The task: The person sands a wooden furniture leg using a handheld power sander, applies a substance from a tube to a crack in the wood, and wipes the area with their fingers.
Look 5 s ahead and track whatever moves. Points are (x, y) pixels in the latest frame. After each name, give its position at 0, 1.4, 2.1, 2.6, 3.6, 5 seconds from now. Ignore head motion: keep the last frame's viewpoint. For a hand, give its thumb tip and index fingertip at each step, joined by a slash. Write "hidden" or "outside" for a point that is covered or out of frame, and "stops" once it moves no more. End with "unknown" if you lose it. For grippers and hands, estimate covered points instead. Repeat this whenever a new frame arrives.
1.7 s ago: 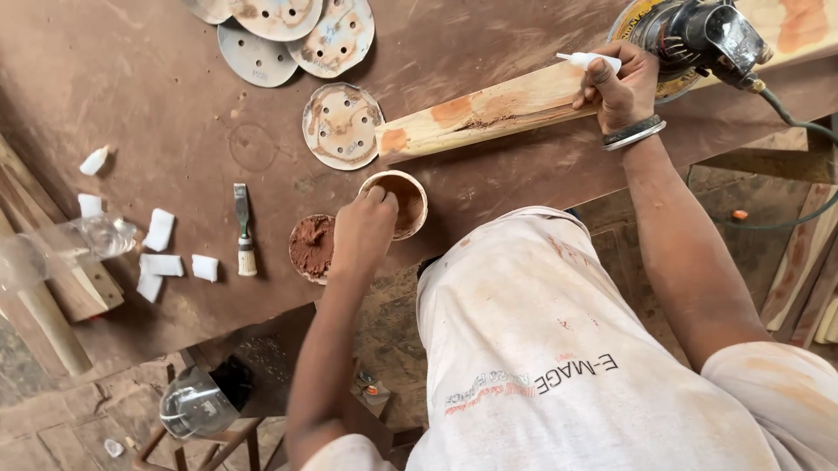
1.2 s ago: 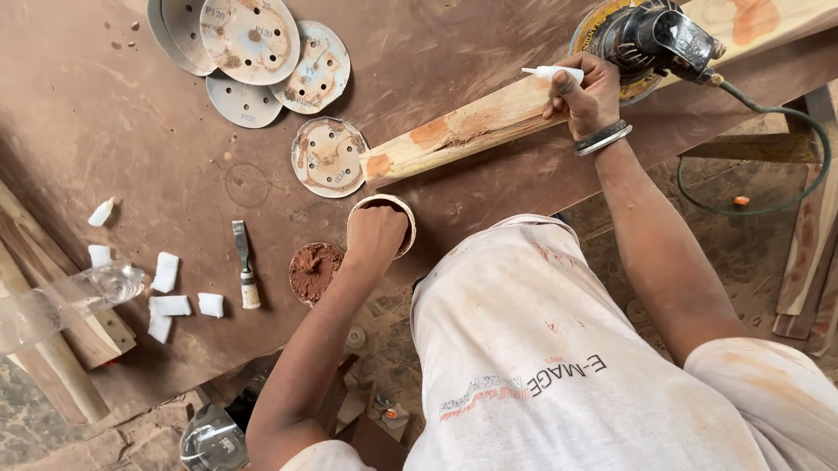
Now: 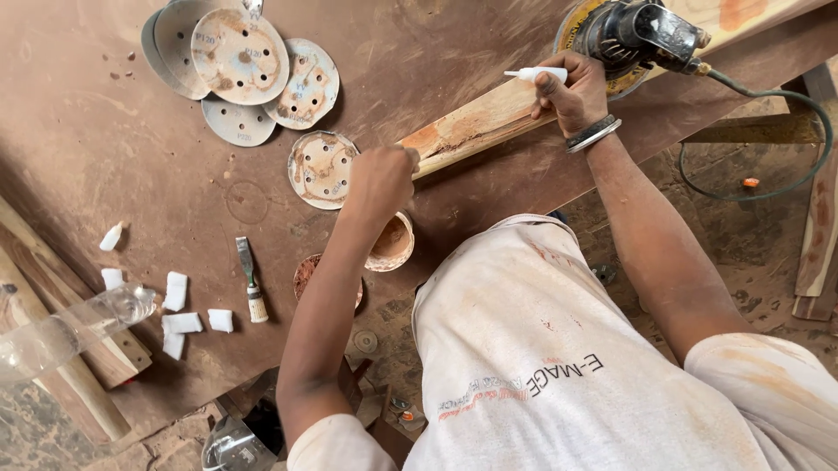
small white glue tube: (540, 75) (538, 75) (537, 74) (539, 71) (549, 71) (561, 109)
left hand: (394, 166)/(402, 175) (419, 155)/(422, 157) (420, 187)/(426, 129) (434, 196)/(444, 135) (464, 163)/(430, 79) (540, 136)/(466, 115)
right hand: (539, 74)/(537, 76) (536, 73)/(535, 76) (532, 75)/(531, 76) (536, 71)/(533, 72) (546, 72)/(544, 72) (581, 110)/(560, 115)

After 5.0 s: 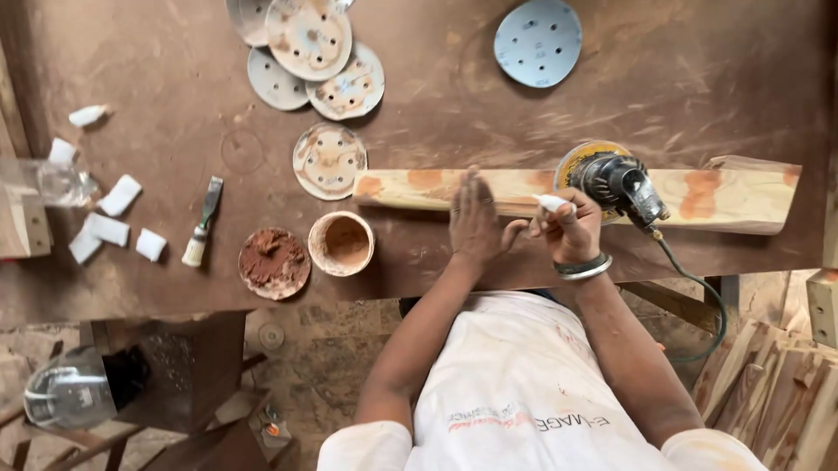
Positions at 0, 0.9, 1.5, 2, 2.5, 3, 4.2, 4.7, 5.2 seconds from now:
small white glue tube: (553, 203) (564, 203) (577, 226) (593, 219) (580, 219) (587, 212) (554, 223) (493, 227) (469, 154)
left hand: (524, 222)/(477, 175) (507, 203)/(470, 141) (557, 208)/(527, 145) (457, 151)/(402, 112) (500, 156)/(458, 107) (472, 206)/(425, 163) (494, 239)/(496, 192) (485, 237)/(502, 224) (481, 156)/(477, 145)
right hand: (567, 209)/(549, 208) (577, 209)/(556, 205) (596, 242)/(573, 235) (615, 229)/(592, 221) (600, 229)/(577, 223) (605, 223)/(582, 217) (575, 231)/(550, 224) (543, 221)/(550, 201) (592, 199)/(602, 144)

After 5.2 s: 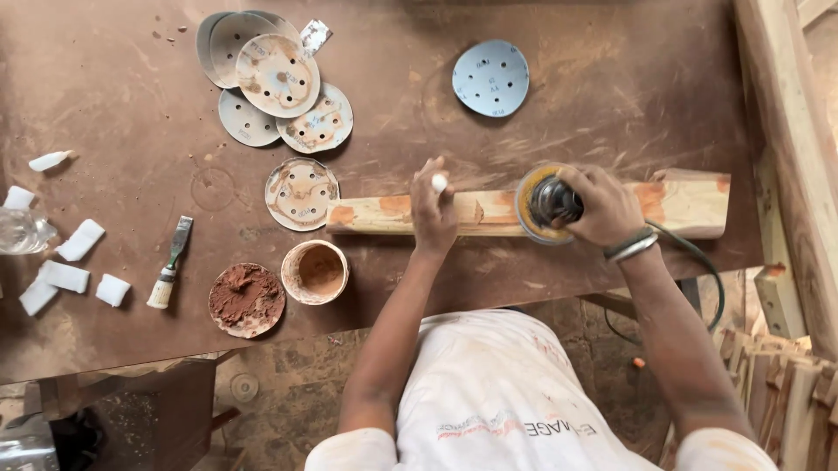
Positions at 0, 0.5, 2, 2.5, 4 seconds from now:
small white glue tube: (439, 183) (357, 269) (413, 214) (458, 200) (405, 254)
black and yellow power sander: (554, 203) (462, 132) (421, 196) (465, 193) (558, 199)
left hand: (450, 185)/(446, 175) (371, 267)/(364, 250) (410, 211)/(420, 201) (462, 202)/(462, 192) (409, 257)/(404, 246)
right hand: (555, 222)/(559, 172) (465, 139)/(498, 100) (448, 243)/(420, 205) (495, 247)/(476, 202) (564, 221)/(582, 171)

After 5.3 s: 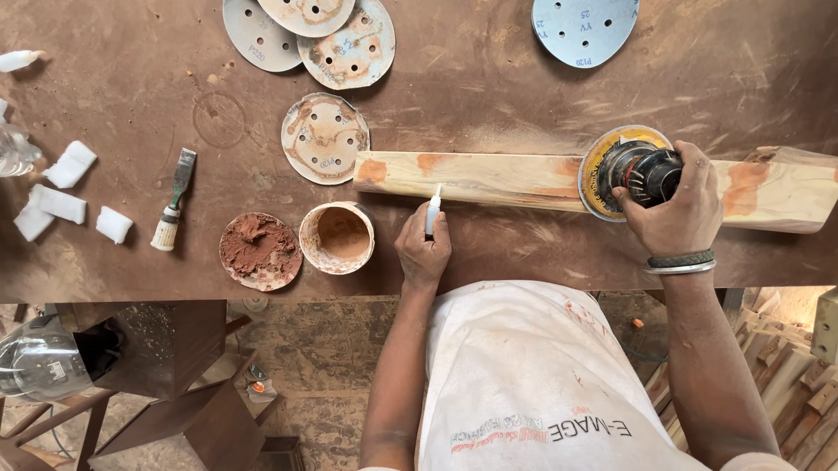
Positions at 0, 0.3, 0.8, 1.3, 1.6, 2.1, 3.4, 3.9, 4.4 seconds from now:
small white glue tube: (433, 212) (432, 211) (432, 211) (434, 211) (430, 212) (497, 231) (464, 194) (468, 196) (475, 198)
left hand: (439, 214)/(431, 201) (438, 213)/(429, 201) (436, 214)/(428, 201) (437, 214)/(429, 201) (435, 214)/(426, 201) (499, 232)/(510, 214) (430, 227)/(419, 212) stops
right hand: (617, 191)/(677, 149) (615, 191)/(676, 150) (617, 192)/(678, 152) (617, 192)/(679, 152) (615, 191)/(679, 148) (508, 245)/(511, 219) (460, 206)/(467, 186) (466, 206)/(475, 189) (472, 207)/(479, 191)

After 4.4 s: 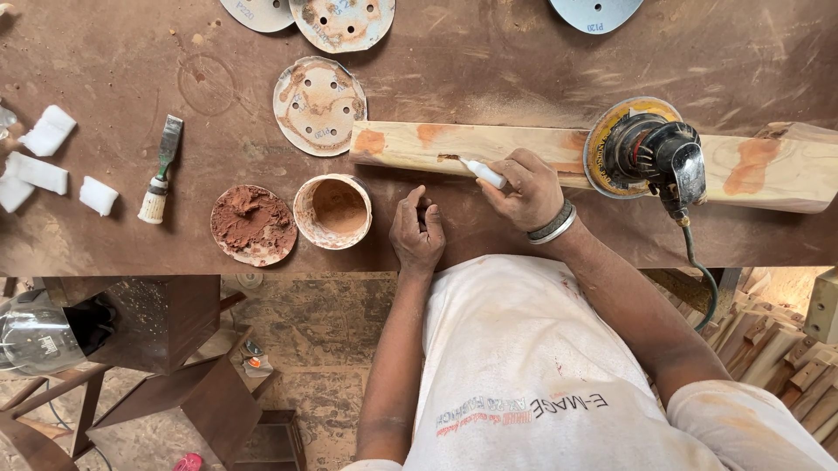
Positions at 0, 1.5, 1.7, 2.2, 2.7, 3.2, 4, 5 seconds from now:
small white glue tube: (484, 173) (517, 181) (521, 182) (540, 183) (526, 180) (511, 175) (492, 171) (472, 167)
right hand: (481, 182)/(490, 166) (512, 189)/(524, 176) (516, 191)/(527, 179) (534, 189)/(545, 177) (521, 190)/(532, 175) (508, 185)/(518, 173) (489, 180)/(499, 168) (468, 175)/(477, 164)

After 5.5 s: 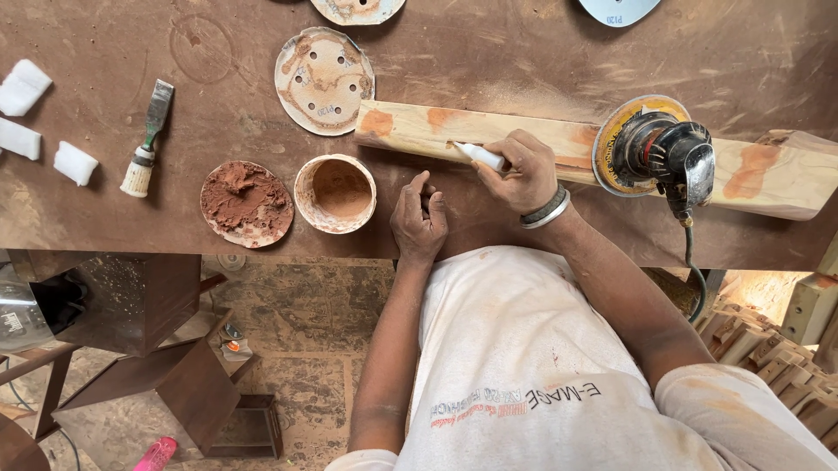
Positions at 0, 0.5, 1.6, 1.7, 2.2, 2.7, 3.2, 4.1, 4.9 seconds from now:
small white glue tube: (482, 156) (501, 161) (532, 168) (534, 169) (484, 154) (478, 154) (498, 149) (497, 109) (540, 170)
left hand: (439, 190)/(426, 172) (440, 191)/(428, 173) (443, 190)/(431, 173) (443, 190)/(431, 173) (437, 188)/(425, 170) (438, 188)/(425, 171) (436, 183)/(423, 165) (436, 172)/(429, 149) (545, 177)/(535, 171)
right hand: (477, 164)/(487, 152) (497, 171)/(509, 160) (527, 175)/(539, 168) (528, 174)/(538, 168) (481, 162)/(491, 151) (473, 161)/(483, 150) (495, 157)/(503, 147) (509, 115)/(498, 114) (554, 166)/(557, 155)

